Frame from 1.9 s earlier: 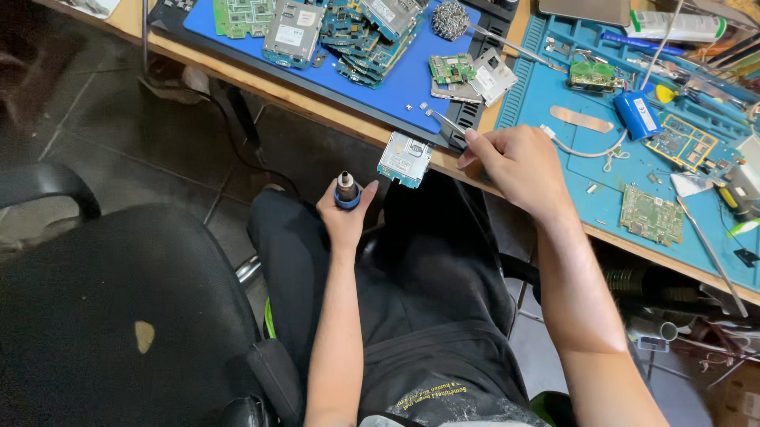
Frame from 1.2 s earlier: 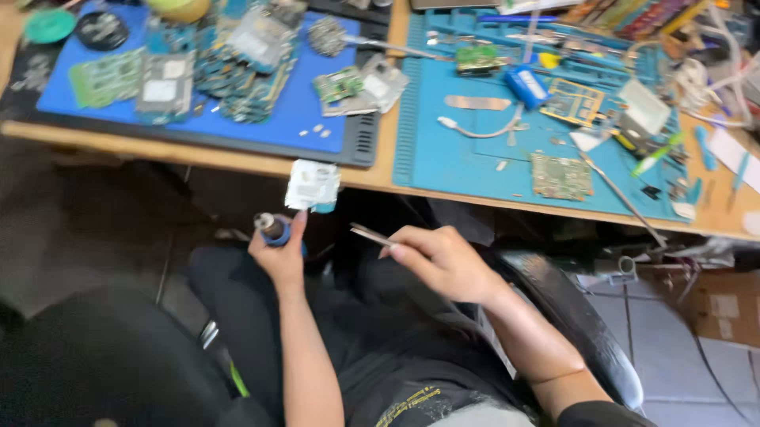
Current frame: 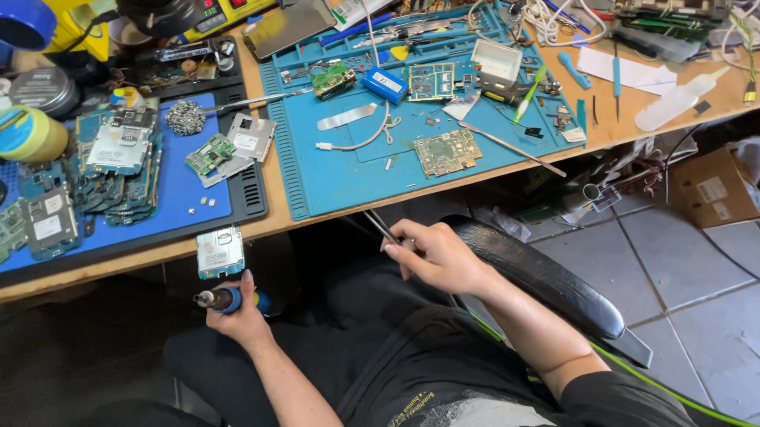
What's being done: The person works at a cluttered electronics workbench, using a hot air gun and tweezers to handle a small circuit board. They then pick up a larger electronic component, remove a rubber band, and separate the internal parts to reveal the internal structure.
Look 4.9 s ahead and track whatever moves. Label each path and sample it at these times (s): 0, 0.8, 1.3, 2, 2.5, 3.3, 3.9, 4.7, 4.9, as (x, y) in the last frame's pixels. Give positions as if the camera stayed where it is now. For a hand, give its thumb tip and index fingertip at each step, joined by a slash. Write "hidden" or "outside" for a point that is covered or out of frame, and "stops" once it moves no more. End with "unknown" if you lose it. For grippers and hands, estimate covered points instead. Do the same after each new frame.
blue and yellow hot air gun: (228, 300) (230, 296) (231, 296) (228, 300) (223, 296) (227, 297) (245, 311) (327, 280) (339, 275)
metal tweezers: (384, 228) (440, 107) (473, 35) (446, 46) (372, 177) (329, 286) (351, 271) outside outside
gold-framed circuit board: (431, 81) (431, 81) (452, 65) (431, 70) (430, 82) stops
left hand: (245, 280)/(243, 292) (248, 277)/(247, 291) (248, 276)/(248, 290) (246, 280)/(246, 295) (243, 277)/(244, 296) (250, 272)/(244, 290) (265, 276)/(261, 302) (360, 274)/(337, 280) (371, 271)/(348, 274)
right hand: (389, 254)/(391, 257) (447, 117)/(453, 41) (467, 96)/(466, 32) (433, 104)/(454, 41) (356, 197)/(357, 182) (324, 304)/(321, 301) (346, 282)/(348, 281) (750, 167)/(706, 180) outside

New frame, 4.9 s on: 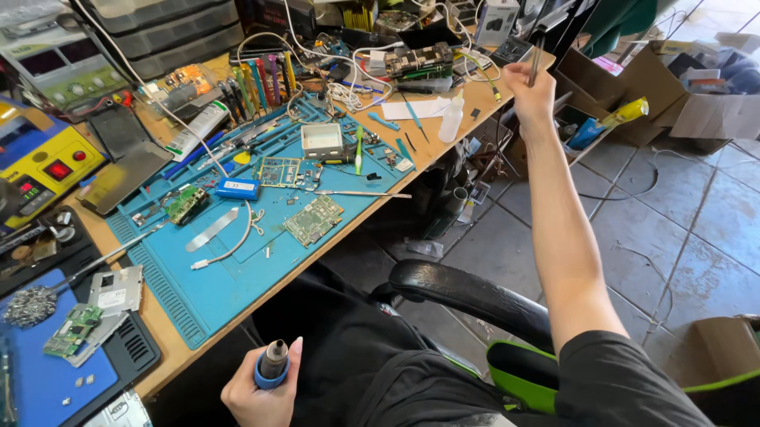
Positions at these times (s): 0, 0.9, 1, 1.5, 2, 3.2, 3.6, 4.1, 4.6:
blue and yellow hot air gun: (272, 369) (272, 361) (273, 359) (272, 361) (249, 399) outside outside outside outside
metal tweezers: (536, 62) hidden hidden hidden hidden (293, 329) (277, 367) hidden hidden
rubber-banded bundle of phone boards: (419, 59) (421, 57) (420, 54) (420, 13) (326, 158) (251, 404) outside outside (276, 370)
left hand: (301, 348)/(281, 363) (300, 337)/(284, 353) (303, 337)/(285, 352) (301, 340)/(283, 356) (281, 369)/(265, 394) outside outside outside outside
right hand: (503, 76)/(506, 72) (434, 82)/(431, 36) (436, 80)/(430, 35) (435, 39)/(455, 11) (355, 166)/(335, 110) (294, 408)/(268, 340) outside/(248, 378) outside/(275, 403) (305, 417)/(299, 384)

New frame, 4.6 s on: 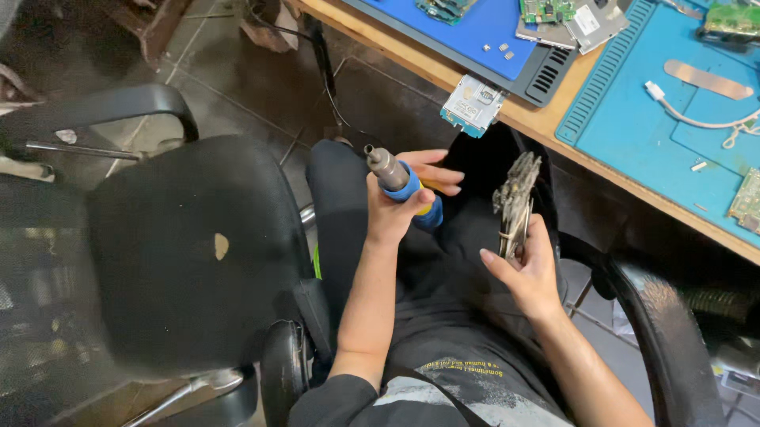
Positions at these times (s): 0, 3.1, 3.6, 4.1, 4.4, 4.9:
blue and yellow hot air gun: (400, 183) outside outside outside outside hidden
rubber-banded bundle of phone boards: (515, 211) hidden hidden (505, 60) outside (482, 116)
left hand: (434, 202)/(442, 161) outside outside outside outside (485, 82)/(501, 14)

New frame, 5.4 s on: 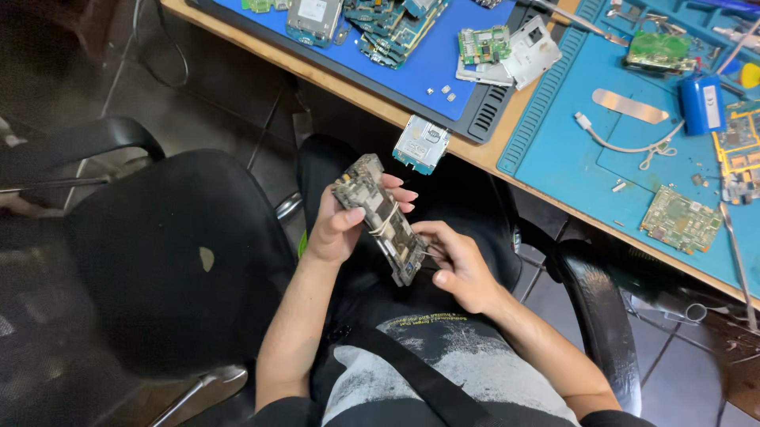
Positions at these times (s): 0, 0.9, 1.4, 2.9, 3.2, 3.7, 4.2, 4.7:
metal tweezers: (435, 250) (455, 186) (461, 191) (400, 232) (378, 244) (369, 201) (376, 196) (519, 191)
rubber-banded bundle of phone boards: (380, 221) (318, 218) (317, 219) (321, 207) (322, 201) (322, 202) (325, 200) (339, 238)
left hand: (363, 222)/(399, 188) (292, 211)/(346, 186) (294, 212)/(346, 186) (282, 193)/(343, 167) (280, 193)/(339, 168) (284, 201)/(336, 181) (285, 200)/(333, 181) (301, 217)/(377, 206)
right hand: (430, 288)/(409, 237) (471, 217)/(468, 222) (475, 218)/(479, 230) (405, 252)/(404, 238) (367, 264)/(370, 219) (364, 218)/(377, 195) (370, 214)/(383, 192) (496, 189)/(500, 182)

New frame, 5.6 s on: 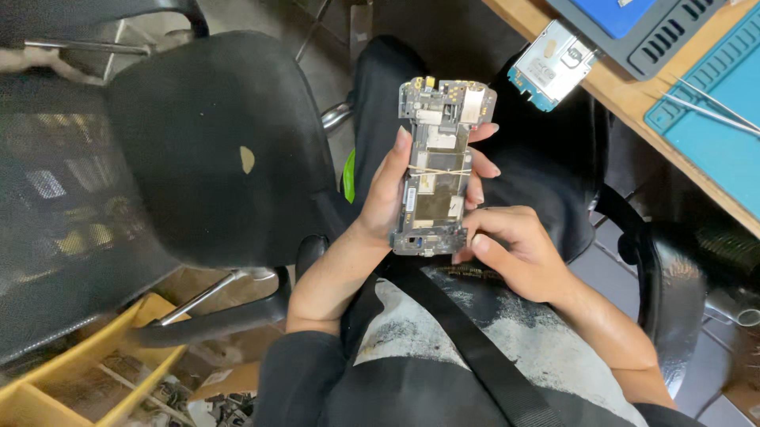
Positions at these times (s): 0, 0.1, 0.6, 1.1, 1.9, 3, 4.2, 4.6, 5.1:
rubber-banded bundle of phone boards: (438, 170) (438, 169) (435, 200) (452, 240) (431, 196) (540, 187) (523, 190) (509, 194) (507, 208)
left hand: (406, 137)/(492, 137) (405, 138)/(490, 136) (386, 233)/(475, 151) (395, 300)/(436, 205) (411, 166)/(484, 186) (452, 252)/(415, 164) (452, 269)/(404, 176) (442, 280)/(389, 184) (436, 286)/(381, 193)
right hand: (474, 244)/(458, 263) (456, 249)/(457, 270) (520, 233)/(517, 247) (557, 210)/(545, 233) (588, 215)/(557, 120) (632, 190)/(622, 182) (608, 174)/(588, 165) (732, 168)/(592, 149) (724, 177)/(576, 172)

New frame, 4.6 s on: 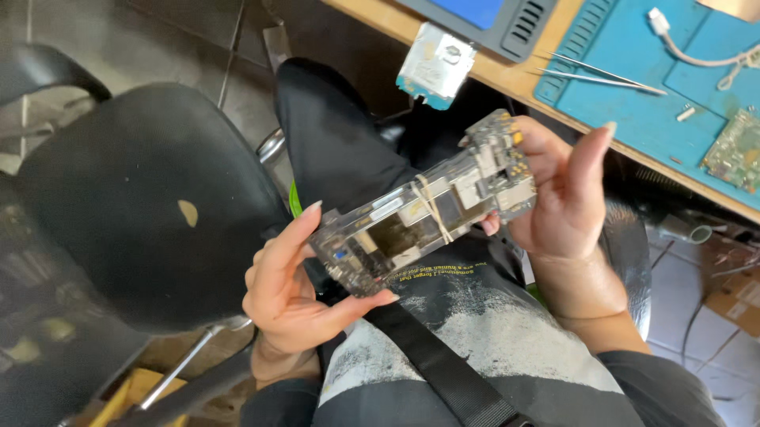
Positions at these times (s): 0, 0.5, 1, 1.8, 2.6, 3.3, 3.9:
rubber-banded bundle of phone boards: (425, 208) (430, 219) (422, 196) (388, 201) (392, 207) (391, 207) (398, 203)
left hand: (392, 301)/(311, 224) (390, 306)/(308, 234) (441, 235)/(387, 184) (340, 220)/(431, 176) (342, 234)/(435, 177) (346, 235)/(431, 179) (365, 228)/(421, 218)
right hand: (607, 142)/(485, 149) (601, 152)/(482, 170) (465, 211)/(464, 174) (461, 202)/(457, 128) (460, 203)/(447, 125) (450, 198)/(435, 125) (404, 247)/(441, 126)

